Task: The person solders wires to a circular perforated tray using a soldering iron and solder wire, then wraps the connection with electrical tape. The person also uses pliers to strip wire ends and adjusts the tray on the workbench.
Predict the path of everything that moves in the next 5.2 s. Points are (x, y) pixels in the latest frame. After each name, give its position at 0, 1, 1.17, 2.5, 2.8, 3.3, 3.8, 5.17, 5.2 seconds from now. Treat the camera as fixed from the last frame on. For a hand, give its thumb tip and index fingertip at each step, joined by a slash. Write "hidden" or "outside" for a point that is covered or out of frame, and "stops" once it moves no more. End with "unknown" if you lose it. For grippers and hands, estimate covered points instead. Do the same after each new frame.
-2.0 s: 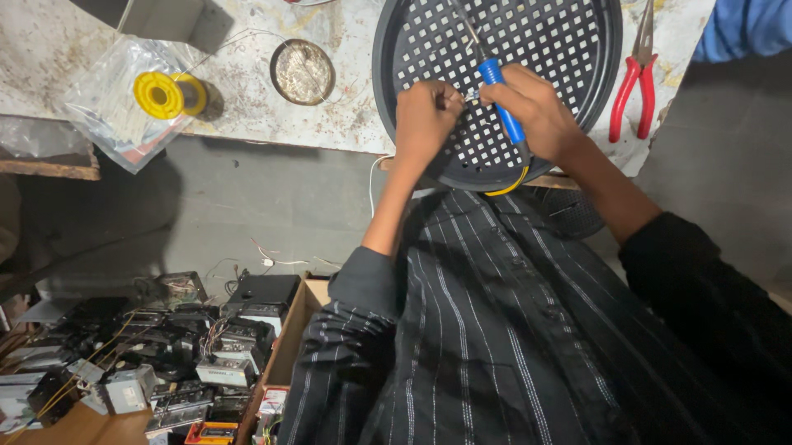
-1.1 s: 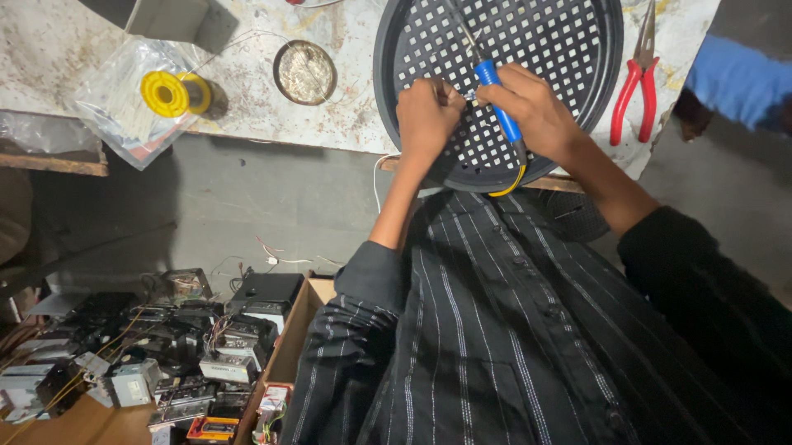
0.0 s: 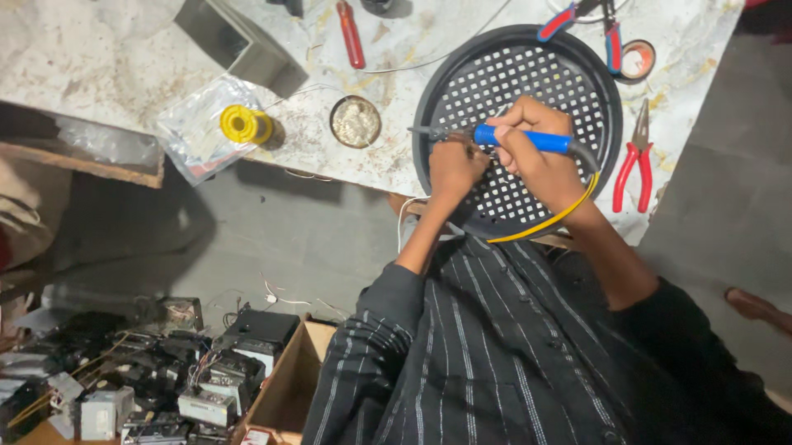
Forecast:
blue-handled soldering iron: (493, 136) (476, 131) (475, 130) (549, 164) (545, 162) (534, 158) (539, 151) (466, 130) (466, 129)
white wire with small connector: (490, 156) (485, 150) (484, 150) (493, 155) (494, 155) (495, 155) (494, 155) (408, 202) (408, 203)
right hand: (502, 130)/(496, 135) (485, 120)/(480, 130) (485, 119)/(478, 129) (550, 156)/(557, 158) (544, 156)/(552, 156) (526, 152)/(540, 154) (532, 145)/(542, 148) (465, 117)/(475, 125) (466, 116)/(474, 124)

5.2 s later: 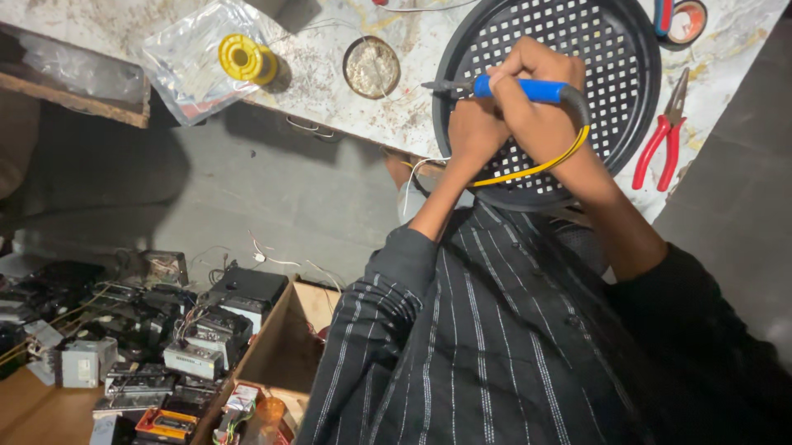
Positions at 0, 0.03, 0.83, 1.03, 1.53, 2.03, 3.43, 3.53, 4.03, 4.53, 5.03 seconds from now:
blue-handled soldering iron: (495, 87) (494, 86) (490, 82) (570, 69) (576, 129) (572, 130) (599, 131) (602, 128) (604, 134) (622, 127) (623, 168)
white wire with small connector: (415, 166) (414, 167) (415, 166) (517, 120) (514, 120) (515, 120) (516, 120) (516, 120) (513, 120) (513, 115) (490, 143)
left hand: (516, 113)/(502, 112) (516, 113)/(503, 111) (508, 115)/(499, 112) (505, 120)/(499, 122) (504, 120)/(497, 122) (505, 120)/(498, 123) (500, 120)/(494, 122) (499, 119)/(493, 122) (499, 120)/(491, 120) (499, 114)/(494, 116) (475, 107)/(480, 112)
right hand: (496, 72)/(505, 82) (497, 71)/(504, 81) (500, 67)/(501, 74) (585, 67)/(579, 74) (580, 118)/(588, 128) (574, 119)/(583, 125) (599, 123)/(606, 128) (604, 126)/(611, 127) (603, 142)/(611, 128) (604, 153)/(614, 131) (625, 213)/(629, 179)

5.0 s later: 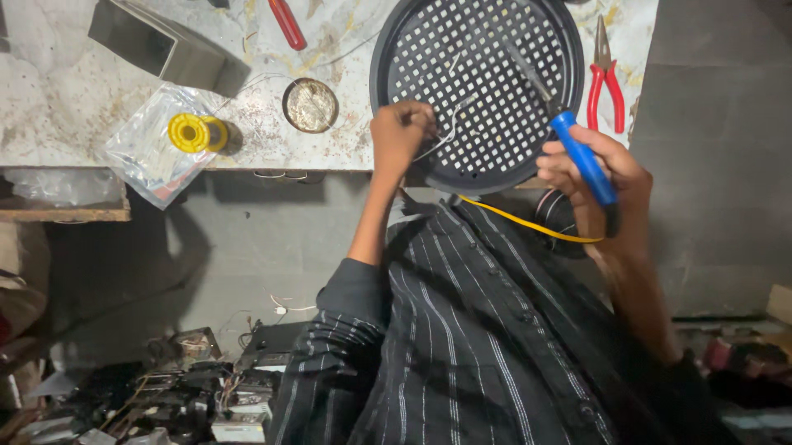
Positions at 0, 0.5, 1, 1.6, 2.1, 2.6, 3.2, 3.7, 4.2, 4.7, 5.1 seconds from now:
blue-handled soldering iron: (563, 124) (564, 235) (522, 187) (511, 188) (527, 198) stops
white wire with small connector: (443, 138) (437, 146) (437, 146) (437, 146) (449, 101) (431, 99) (434, 99) (431, 109) (444, 147) stops
roll of black electrical tape: outside outside outside outside outside outside outside outside outside outside (652, 152)
left hand: (424, 110)/(430, 113) (341, 164)/(346, 161) (332, 288)/(338, 282) (400, 230)/(396, 223) (444, 104)/(434, 97) (425, 127)/(429, 121) (435, 125)/(437, 123) (428, 142)/(431, 141) (373, 152)/(353, 136) (443, 172)/(435, 158) (594, 163)/(601, 113)
right hand: (581, 164)/(577, 132) (584, 254)/(588, 232) (532, 191)/(530, 175) (526, 187)/(524, 177) (520, 125)/(518, 110) (461, 95)/(454, 89) (454, 100)/(444, 94) (448, 113)/(439, 107) (511, 84)/(509, 65) (582, 6)/outside (640, 141)/(596, 120)

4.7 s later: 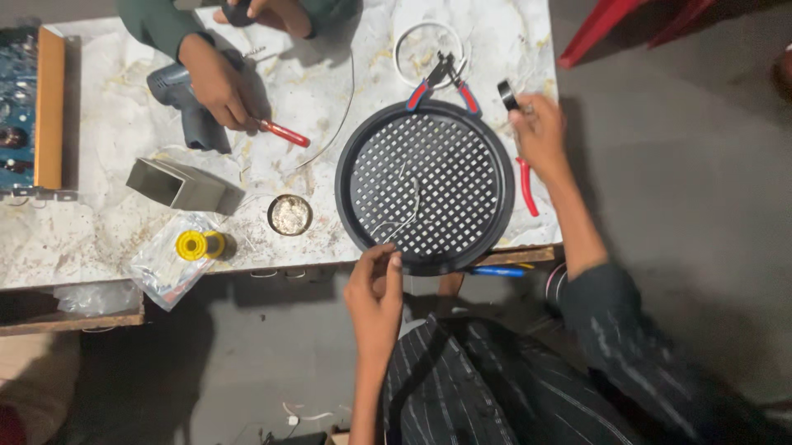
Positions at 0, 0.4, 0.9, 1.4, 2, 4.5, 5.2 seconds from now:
roll of black electrical tape: (509, 96) (515, 215) (499, 248) (473, 249) (435, 309) hidden (520, 126)
left hand: (395, 256)/(390, 246) (488, 235)/(481, 197) (466, 257)/(458, 248) (359, 219)/(383, 230) (414, 307)/(418, 306) unknown
right hand: (506, 117)/(509, 103) (540, 214)/(506, 201) (524, 231)/(489, 231) (497, 241)/(478, 231) (452, 319)/(438, 296) (530, 172)/(542, 161) (445, 212)/(438, 217)

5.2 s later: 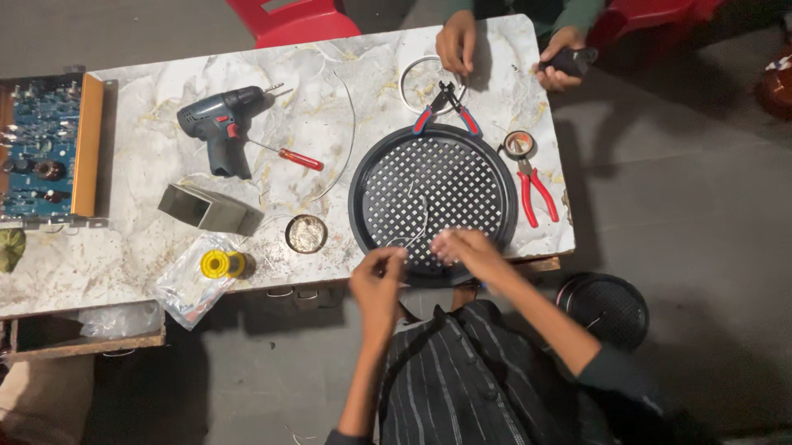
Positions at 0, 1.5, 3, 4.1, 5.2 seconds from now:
white wire with small connector: (415, 239) (428, 222) (421, 221) (423, 233) (410, 216)
left hand: (400, 254)/(401, 256) (424, 219)/(428, 218) (425, 215)/(431, 217) (427, 228)/(420, 219) (411, 215)/(416, 217)
right hand: (452, 228)/(445, 233) (439, 208)/(430, 198) (428, 217)/(418, 199) (431, 221)/(431, 208) (416, 215)/(409, 209)

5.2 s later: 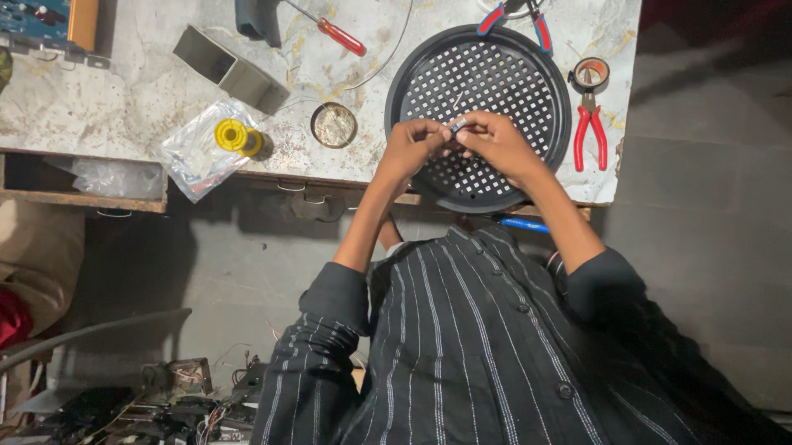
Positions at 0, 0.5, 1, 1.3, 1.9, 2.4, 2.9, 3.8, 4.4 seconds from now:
white wire with small connector: (452, 130) (451, 134) (457, 133) (453, 146) (459, 141) (453, 144) (431, 144) (429, 149) (433, 157)
left hand: (447, 133)/(450, 137) (446, 127)/(449, 131) (453, 134)/(457, 136) (457, 136)/(461, 139) (461, 140)/(464, 146) (467, 150)/(461, 146) (451, 155)/(451, 155) (446, 161)/(446, 159) (443, 166)/(444, 171)
right hand: (455, 132)/(448, 124) (450, 129)/(450, 133) (481, 118)/(468, 121) (481, 142)/(466, 127) (467, 134)/(466, 130) (471, 138)/(466, 130) (456, 146)/(453, 135) (453, 153)/(468, 128) (452, 158)/(474, 132)

